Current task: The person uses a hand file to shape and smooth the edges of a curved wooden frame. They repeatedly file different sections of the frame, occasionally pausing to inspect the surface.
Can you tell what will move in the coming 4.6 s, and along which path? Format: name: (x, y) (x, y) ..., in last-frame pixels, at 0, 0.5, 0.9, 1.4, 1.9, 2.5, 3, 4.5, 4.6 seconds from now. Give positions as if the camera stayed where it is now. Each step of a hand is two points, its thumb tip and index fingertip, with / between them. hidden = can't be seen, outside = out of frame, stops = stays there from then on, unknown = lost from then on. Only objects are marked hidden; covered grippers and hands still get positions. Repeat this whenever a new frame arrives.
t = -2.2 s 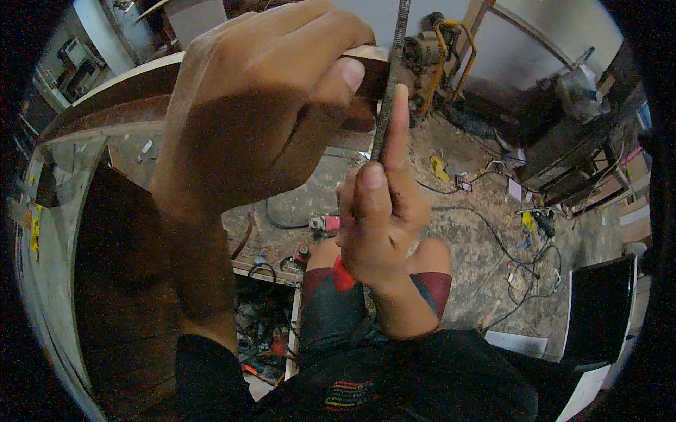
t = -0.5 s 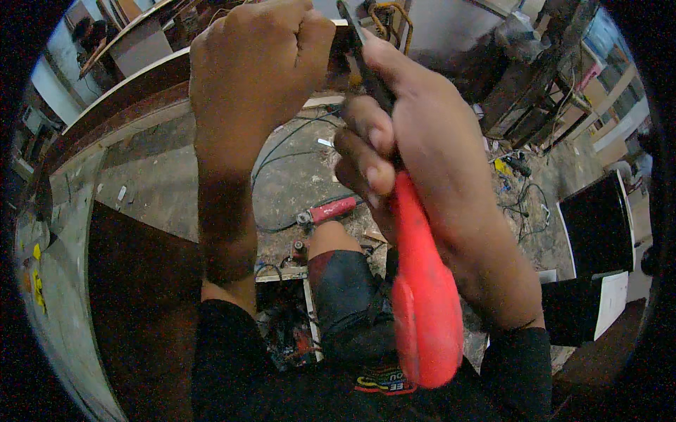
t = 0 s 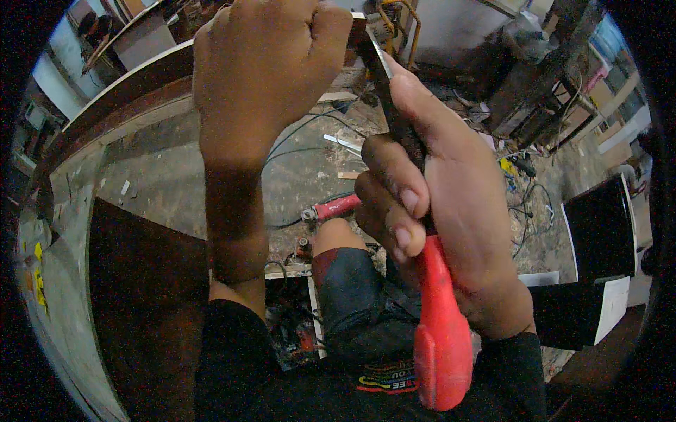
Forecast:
metal hand file with red handle: (417, 164) (409, 138) (411, 122) (318, 75) (340, 29) (329, 48) (322, 68) (383, 128) (379, 127)
left hand: (338, 2)/(308, 17) outside/(300, 18) (322, 5)/(292, 15) (280, 38)/(276, 37) (296, 31)/(266, 53) (301, 25)/(256, 44) (304, 28)/(262, 37) (364, 79)/(362, 37) (365, 81)/(365, 36)
right hand: (401, 72)/(354, 92) (399, 51)/(355, 55) (424, 103)/(396, 119) (329, 14)/(332, 25) outside (341, 3)/(338, 14) (330, 17)/(326, 24) (384, 110)/(380, 135) (379, 108)/(377, 134)

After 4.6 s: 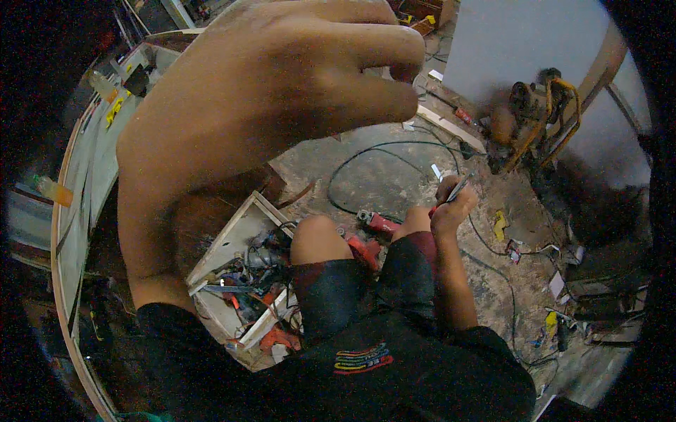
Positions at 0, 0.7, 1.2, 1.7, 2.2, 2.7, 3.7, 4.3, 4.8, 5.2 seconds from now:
metal hand file with red handle: (452, 194) (454, 192) (462, 146) (444, 74) (445, 163) (519, 192) (595, 233) (528, 146) (428, 73) (361, 43)
left hand: (354, 143)/(379, 92) (412, 112)/(411, 66) (302, 30)/(298, 52) (313, 27)/(303, 48) (347, 46)/(323, 63) (365, 88)/(339, 101) (313, 93)/(305, 97) (269, 32)/(247, 28) (208, 69)/(190, 77) (213, 63)/(200, 68)
right hand: (463, 177)/(447, 198) (465, 178)/(444, 194) (462, 105)/(458, 119) (420, 38)/(428, 49) (454, 77)/(454, 69) (407, 173)/(411, 174) (590, 220)/(583, 228) (516, 136)/(515, 145) (441, 84)/(443, 90) (350, 46)/(353, 50)

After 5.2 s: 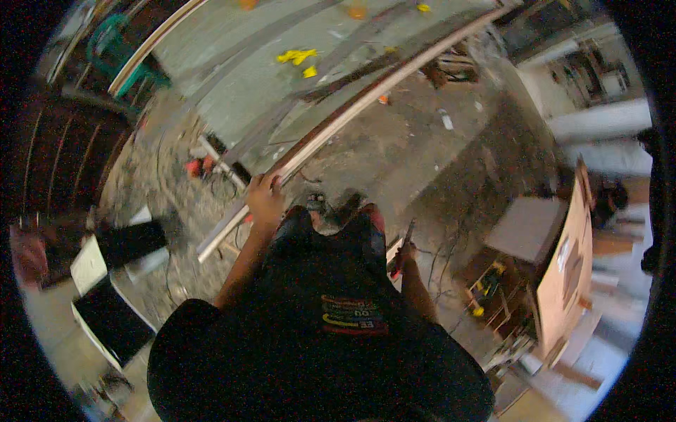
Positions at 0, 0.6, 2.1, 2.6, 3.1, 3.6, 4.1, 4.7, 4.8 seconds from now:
metal hand file with red handle: (404, 250) (432, 132) (208, 234) stops
left hand: (278, 181)/(276, 172) (261, 224)/(243, 224) (196, 275)/(196, 256) (198, 285)/(198, 264) (201, 287)/(197, 266) (197, 287)/(196, 266) (202, 292)/(199, 272) (201, 284)/(199, 266) (205, 284)/(203, 268)
right hand: (404, 240)/(400, 241) (431, 126)/(428, 122) (205, 230)/(210, 225) (205, 232)/(211, 227) (200, 232)/(206, 228) (203, 233)/(206, 229) (202, 237)/(204, 232) (199, 232)/(203, 228) (201, 232)/(203, 227)

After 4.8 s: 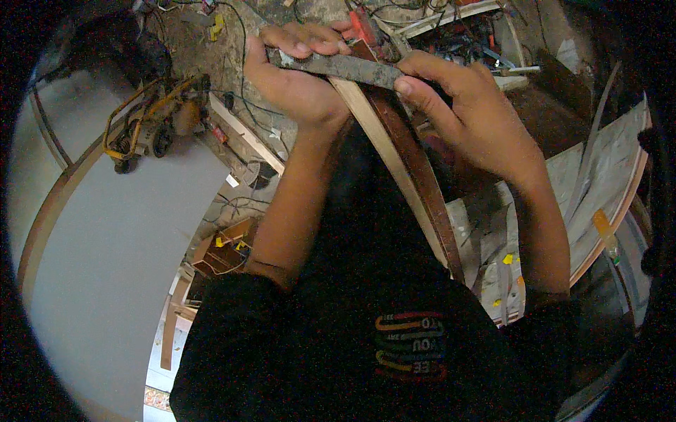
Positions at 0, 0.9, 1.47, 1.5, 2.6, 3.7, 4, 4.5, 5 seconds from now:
metal hand file with red handle: (386, 77) (480, 174) (462, 184) (470, 189) (471, 205) (422, 118) (413, 91) (404, 99) (379, 108)
left hand: (239, 40)/(290, 44) (339, 66)/(333, 47) (333, 28)/(328, 36) (332, 25)/(329, 34) (297, 22)/(299, 25) (269, 30)/(303, 29) (280, 34)/(269, 21) (232, 69)/(307, 84) (229, 99)/(284, 107)
right hand: (405, 83)/(410, 76) (495, 194)/(491, 173) (465, 202)/(469, 185) (470, 207)/(475, 187) (464, 222)/(474, 200) (433, 128)/(435, 126) (425, 102)/(441, 113) (423, 105)/(443, 107) (396, 119)/(411, 117)

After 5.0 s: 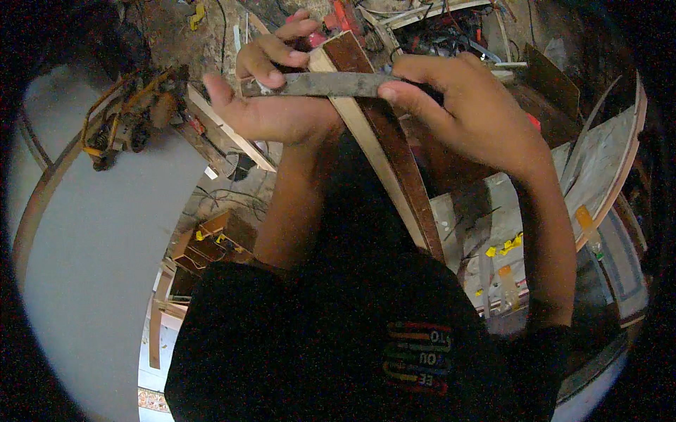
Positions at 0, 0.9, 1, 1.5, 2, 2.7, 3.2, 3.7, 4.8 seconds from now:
metal hand file with red handle: (372, 85) (397, 71) (395, 76) (392, 85) (413, 80) (458, 197) (449, 176) (474, 136) (396, 115)
left hand: (205, 75)/(266, 83) (226, 53)/(285, 44) (233, 61)/(294, 61) (234, 78)/(295, 64) (269, 117)/(280, 43) (338, 48)/(317, 25) outside (304, 24)/(306, 12) (220, 133)/(301, 127)
right hand: (390, 97)/(404, 97) (415, 72)/(437, 80) (409, 82)/(429, 84) (403, 90)/(424, 90) (428, 96)/(430, 93) (451, 224)/(455, 197) (454, 194)/(457, 181) (484, 146)/(477, 144) (407, 120)/(415, 102)

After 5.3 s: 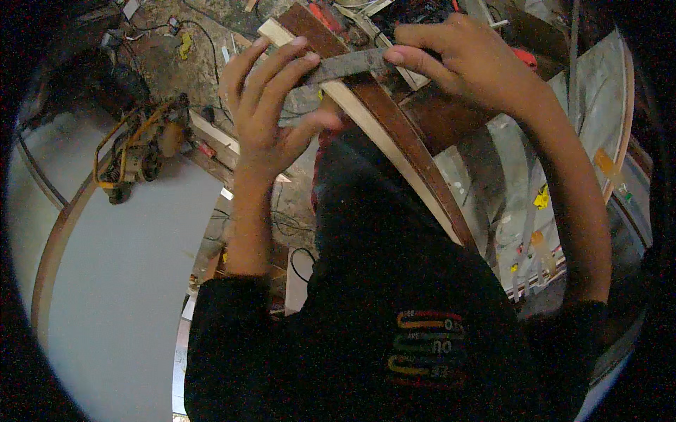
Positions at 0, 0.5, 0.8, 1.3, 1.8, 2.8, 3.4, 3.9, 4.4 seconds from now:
metal hand file with red handle: (380, 58) (374, 63) (366, 79) (372, 82) (381, 86) (360, 96) (391, 108) (396, 100) (397, 117)
left hand: (344, 110)/(314, 57) (326, 74)/(337, 57) (320, 78)/(324, 69) (329, 81)/(337, 71) (332, 77)/(344, 73) (327, 99)/(321, 82) (357, 120)/(351, 107) (361, 120)/(350, 100) (357, 129)/(354, 117)
right hand: (395, 58)/(407, 52) (383, 70)/(395, 66) (376, 80)/(387, 76) (379, 89)/(386, 82) (391, 93)/(396, 87) (373, 110)/(378, 95) (400, 117)/(398, 101) (405, 114)/(404, 103) (404, 127)/(407, 115)

